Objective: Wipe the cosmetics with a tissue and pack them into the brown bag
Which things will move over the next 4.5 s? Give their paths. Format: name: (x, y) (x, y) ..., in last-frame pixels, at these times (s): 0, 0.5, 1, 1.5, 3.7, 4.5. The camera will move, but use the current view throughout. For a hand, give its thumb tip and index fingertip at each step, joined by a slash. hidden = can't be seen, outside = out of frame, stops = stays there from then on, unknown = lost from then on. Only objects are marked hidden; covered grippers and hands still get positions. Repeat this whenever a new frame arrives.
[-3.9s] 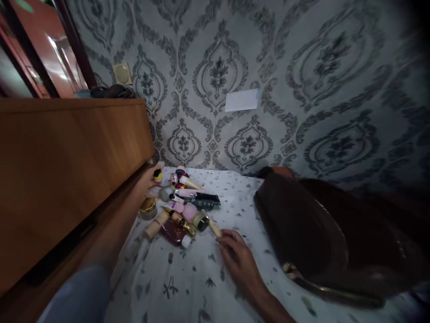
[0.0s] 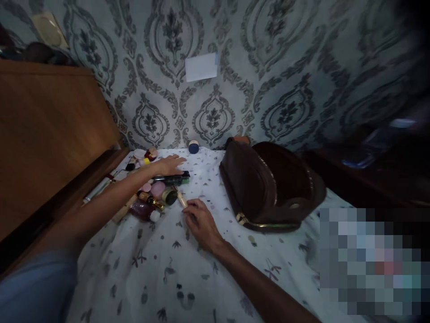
dark blue jar with cream lid: (193, 146) (189, 143) (164, 151) (160, 155) stops
right hand: (188, 216)/(180, 215) (190, 216)/(183, 217) (188, 214)/(181, 214) (187, 215)/(180, 215) (187, 215)/(180, 213) (185, 206)/(180, 202)

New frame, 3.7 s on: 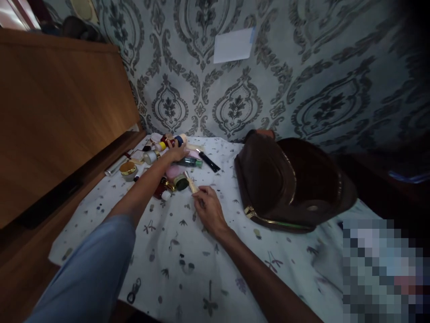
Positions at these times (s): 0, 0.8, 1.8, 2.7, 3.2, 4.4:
slim black tube: (210, 161) (210, 161) (197, 145) (171, 153) (171, 153) (175, 153)
left hand: (189, 153)/(187, 144) (178, 197)/(183, 181) (175, 197)/(182, 183) (141, 172)/(140, 169) (156, 182)/(163, 175) (166, 194)/(167, 190)
right hand: (196, 199)/(190, 197) (195, 192)/(190, 187) (201, 148)/(199, 143) (171, 197)/(169, 185) (183, 193)/(180, 181) (180, 161)/(179, 151)

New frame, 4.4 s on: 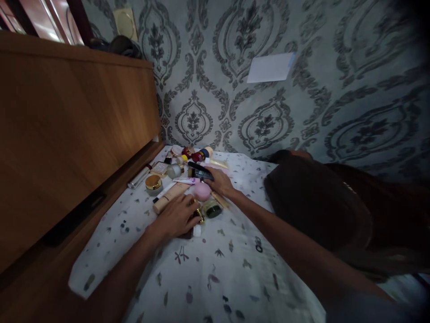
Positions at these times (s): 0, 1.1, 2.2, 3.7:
slim black tube: (200, 169) (210, 175) stops
green bottle with green cap: (202, 176) (215, 194) (245, 214) (220, 193)
left hand: (200, 218)/(199, 212) (185, 202)/(183, 200) (239, 251)/(238, 245) (181, 206)/(189, 194)
right hand: (206, 178)/(204, 166) (218, 198)/(219, 190) outside/(260, 303) (231, 203)/(225, 192)

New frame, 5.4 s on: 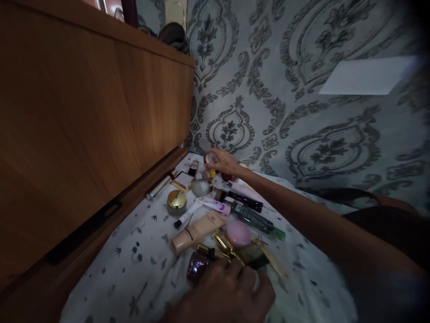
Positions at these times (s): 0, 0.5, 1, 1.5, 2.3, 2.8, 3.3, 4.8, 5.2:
red jar with rose-gold lid: (212, 161) (209, 166) (227, 164) (278, 264) outside outside outside outside outside
white tissue: hidden hidden hidden (200, 220) (286, 312) (281, 310) (265, 293) outside outside
left hand: (259, 288)/(261, 273) (270, 305)/(271, 289) (238, 270)/(242, 257) (191, 225)/(197, 213) (276, 318)/(302, 285) (308, 319)/(296, 311) (283, 303)/(273, 283) outside outside
right hand: (204, 166)/(206, 154) (206, 164)/(208, 162) (223, 155)/(226, 154) (287, 242)/(267, 235) outside outside outside outside/(297, 322) outside/(301, 313)

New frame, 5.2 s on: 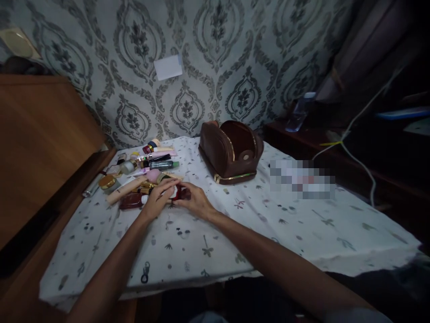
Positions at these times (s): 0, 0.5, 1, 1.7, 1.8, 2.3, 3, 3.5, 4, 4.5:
red jar with rose-gold lid: (180, 193) (173, 201) (178, 196) (180, 189) (179, 194) (183, 195) (179, 192) (175, 194) stops
white tissue: (172, 191) (163, 190) (170, 190) (170, 186) (168, 187) (170, 189) (170, 187) (167, 193) (168, 190) (168, 188)
left hand: (176, 188)/(181, 186) (169, 185)/(170, 183) (173, 184)/(179, 185) (172, 185)/(174, 180) (171, 186)/(172, 184) (172, 187)/(174, 188) (172, 186)/(176, 186) stops
right hand: (173, 204)/(174, 183) (174, 211)/(168, 190) (176, 209)/(174, 186) (177, 198)/(180, 186) (176, 206)/(177, 187) (179, 202)/(179, 186) (177, 195)/(180, 185) (180, 194)/(177, 184) (178, 200)/(175, 184) (177, 200)/(175, 186)

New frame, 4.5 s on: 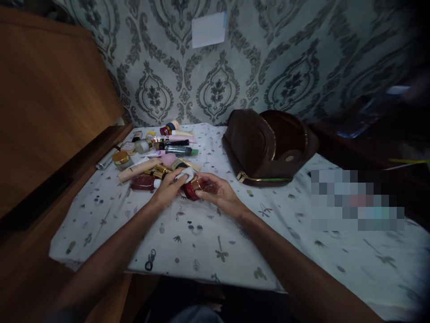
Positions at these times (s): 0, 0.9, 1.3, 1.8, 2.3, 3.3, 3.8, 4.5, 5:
red jar with rose-gold lid: (193, 188) (197, 185) (198, 184) (204, 183) (202, 187) (206, 189) (208, 184) (209, 179) (203, 183)
white tissue: (185, 176) (189, 179) (193, 180) (194, 182) (195, 182) (199, 186) (199, 185) (199, 181) (194, 182)
left hand: (190, 175)/(192, 173) (182, 183)/(197, 176) (183, 185)/(199, 177) (184, 185)/(201, 180) (185, 187)/(202, 182) (189, 188)/(207, 182) (190, 187)/(207, 179) (190, 187)/(207, 180) (186, 185)/(202, 175)
right hand: (196, 192)/(194, 175) (201, 184)/(197, 172) (202, 179)/(201, 176) (200, 185)/(201, 173) (203, 178)/(202, 176) (204, 177)/(204, 182) (203, 182)/(203, 175) (206, 179)/(207, 171) (203, 181)/(204, 178)

